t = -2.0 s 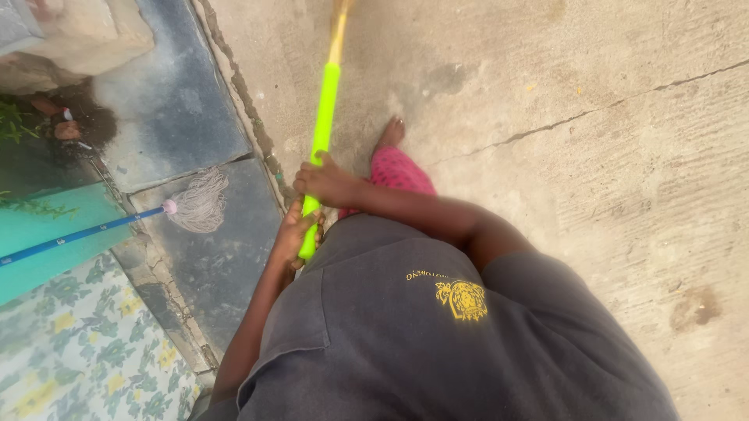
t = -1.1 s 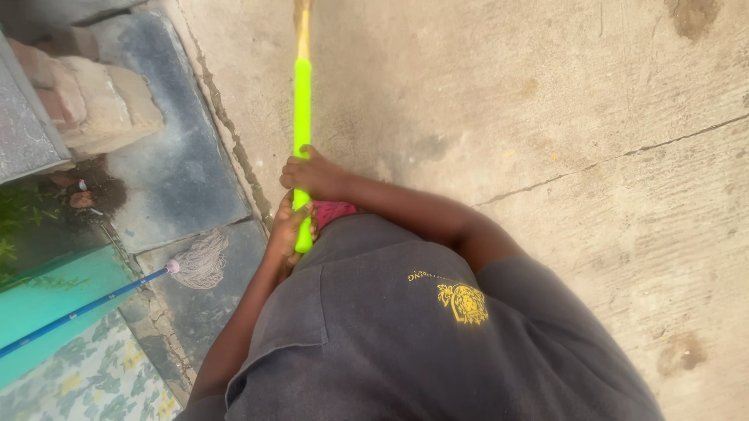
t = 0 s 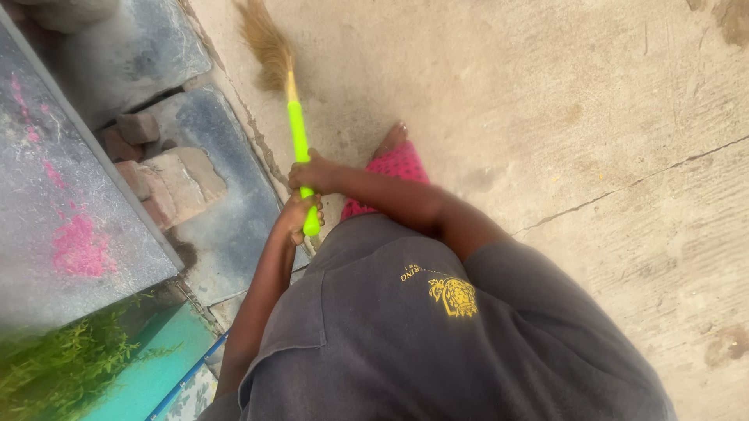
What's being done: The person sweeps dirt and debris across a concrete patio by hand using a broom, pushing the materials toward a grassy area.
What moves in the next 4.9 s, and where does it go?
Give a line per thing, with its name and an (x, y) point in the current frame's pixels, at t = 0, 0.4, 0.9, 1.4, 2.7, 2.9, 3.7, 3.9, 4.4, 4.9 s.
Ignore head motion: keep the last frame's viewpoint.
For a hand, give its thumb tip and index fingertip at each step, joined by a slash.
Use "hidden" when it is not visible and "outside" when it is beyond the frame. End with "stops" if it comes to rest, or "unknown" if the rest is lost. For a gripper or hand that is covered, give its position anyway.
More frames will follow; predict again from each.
grass broom with neon green handle: (295, 110) (412, 30) outside outside (606, 123) (691, 110) (643, 133) outside (712, 149) outside
left hand: (319, 196)/(317, 194) (339, 163)/(342, 143) (358, 84)/(353, 84) (381, 23)/(383, 22) (558, 98)/(578, 99) (577, 112)/(600, 120) (633, 125)/(651, 120) (707, 90)/(716, 99) outside outside
right hand: (303, 193)/(302, 194) (337, 151)/(334, 144) (341, 87)/(335, 83) (370, 13)/(370, 14) (550, 78)/(553, 85) (593, 81)/(602, 87) (584, 112)/(585, 111) (680, 72)/(694, 75) (659, 93)/(656, 104) outside

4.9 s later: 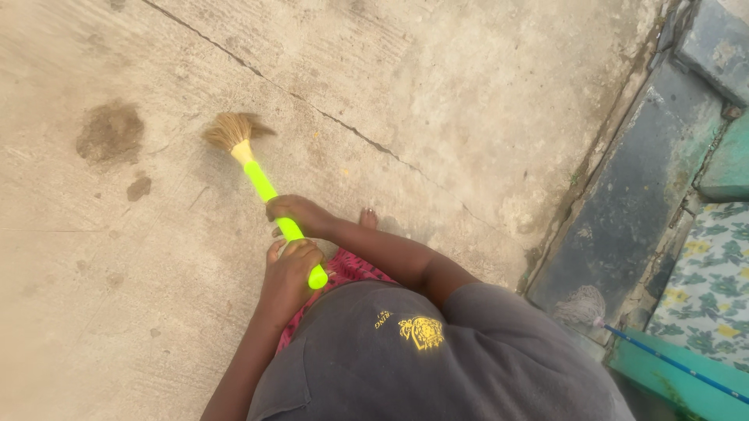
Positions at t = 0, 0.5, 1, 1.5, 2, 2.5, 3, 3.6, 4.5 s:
grass broom with neon green handle: (252, 168) (409, 170) (210, 12) (302, 49) outside (305, 43) outside (387, 17) outside
left hand: (326, 272)/(323, 259) (364, 196)/(355, 190) (270, 115)/(264, 96) (218, 94)/(213, 84) (206, 73)/(200, 55) (230, 66)/(229, 56) (292, 44)/(290, 32) (342, 8)/(334, 3) outside
right hand: (277, 226)/(271, 220) (356, 205)/(360, 193) (233, 105)/(230, 92) (264, 116)/(270, 103) (188, 72)/(186, 56) (273, 100)/(278, 89) (249, 47)/(246, 34) (342, 74)/(347, 65) outside

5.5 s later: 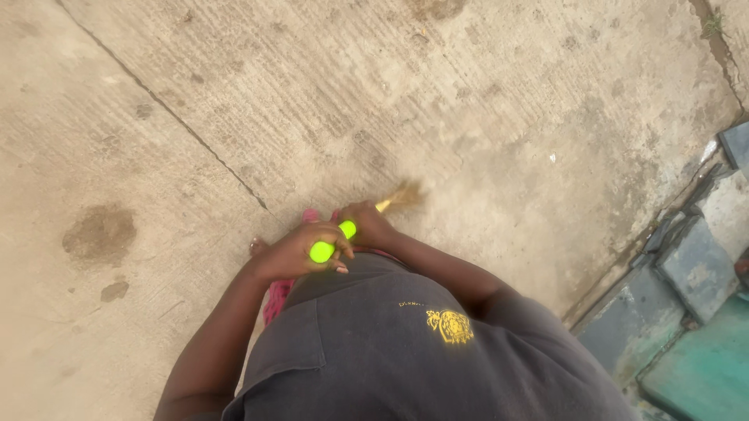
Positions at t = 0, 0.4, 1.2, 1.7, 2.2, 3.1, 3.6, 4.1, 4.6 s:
grass broom with neon green handle: (379, 208) (310, 134) (387, 153) (327, 3) (365, 48) (460, 40) outside outside outside
left hand: (349, 276)/(352, 259) (372, 245)/(370, 234) (389, 215)/(384, 204) (336, 156)/(331, 139) (364, 105)/(359, 94) (449, 38)/(447, 29) outside outside outside
right hand: (337, 242)/(338, 227) (314, 194)/(316, 184) (361, 188)/(363, 183) (297, 100)/(307, 91) (342, 93)/(345, 92) (406, 82)/(406, 72) outside (407, 14)/(408, 7) outside

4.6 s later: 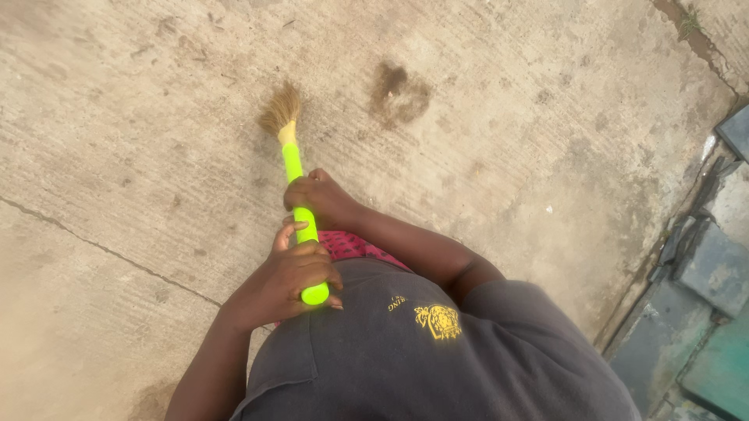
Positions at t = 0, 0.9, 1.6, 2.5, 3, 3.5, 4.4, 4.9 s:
grass broom with neon green handle: (290, 150) (357, 166) (424, 184) (408, 128) (430, 90) (463, 97) (478, 80) outside
left hand: (338, 304)/(332, 287) (404, 296)/(404, 281) (463, 267)/(460, 256) (431, 203)/(427, 192) (475, 210)/(461, 193) (489, 132)/(484, 124) (504, 108)/(498, 101) (482, 60)/(470, 46)
right hand: (290, 222)/(293, 210) (347, 219)/(348, 208) (410, 212)/(407, 208) (392, 168)/(392, 163) (399, 157)/(403, 145) (438, 136)/(434, 130) (452, 118)/(449, 113) (399, 46)/(407, 36)

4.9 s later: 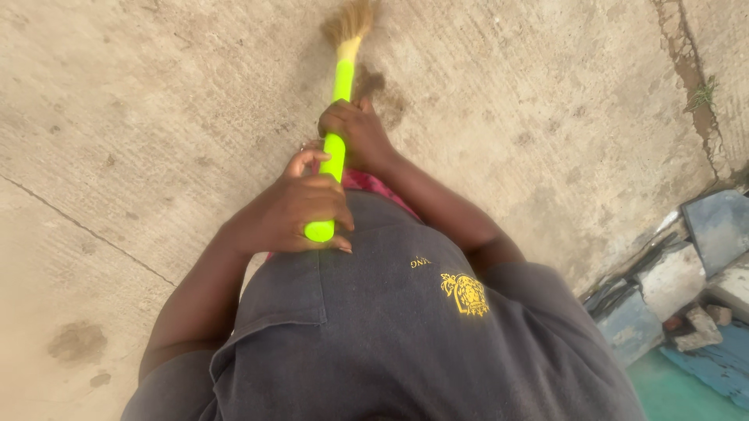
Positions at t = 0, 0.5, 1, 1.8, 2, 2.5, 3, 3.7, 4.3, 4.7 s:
grass broom with neon green handle: (345, 69) (409, 111) (355, 43) (430, 66) (416, 55) (532, 129) (417, 27) (515, 67) outside (634, 89)
left hand: (347, 251)/(343, 227) (385, 187)/(391, 173) (339, 175)/(318, 142) (425, 152)/(418, 143) (430, 159)/(419, 144) (482, 160)/(482, 161) (448, 121)/(438, 104) (456, 98)/(460, 108) (525, 81)/(529, 93) (582, 93)/(582, 105)
right hand: (317, 146)/(328, 136) (382, 138)/(382, 135) (332, 145)/(327, 141) (503, 182)/(513, 163) (504, 177)/(513, 151) (516, 203)/(525, 174) (511, 189)/(522, 156) (449, 135)/(453, 99) (495, 120)/(517, 75) (579, 107)/(598, 77)

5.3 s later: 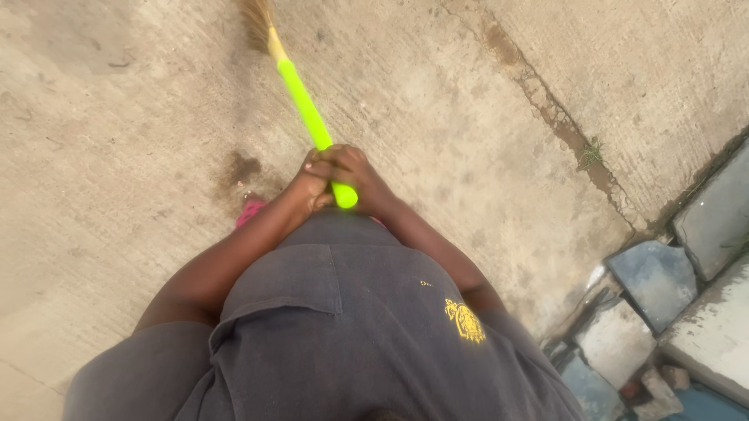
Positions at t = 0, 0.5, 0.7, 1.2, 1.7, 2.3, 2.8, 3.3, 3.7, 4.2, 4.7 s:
grass broom with neon green handle: (287, 69) (411, 78) (350, 22) outside (510, 39) outside outside outside outside outside outside
left hand: (338, 148)/(352, 161) (398, 119)/(401, 124) (357, 92)/(363, 94) (394, 52)/(396, 60) (484, 77)/(482, 86) (478, 9)/(485, 17) (514, 42)/(518, 52) (522, 31)/(517, 47) (522, 31)/(525, 43) (509, 39)/(513, 52) (453, 31)/(458, 32)
right hand: (312, 209)/(302, 172) (355, 134)/(357, 106) (325, 112)/(320, 83) (351, 73)/(349, 32) (469, 70)/(474, 41) (464, 56)/(448, 30) (498, 53)/(502, 22) (503, 64)/(498, 44) (503, 55)/(503, 19) (494, 59)/(504, 11) (471, 46)/(458, 5)

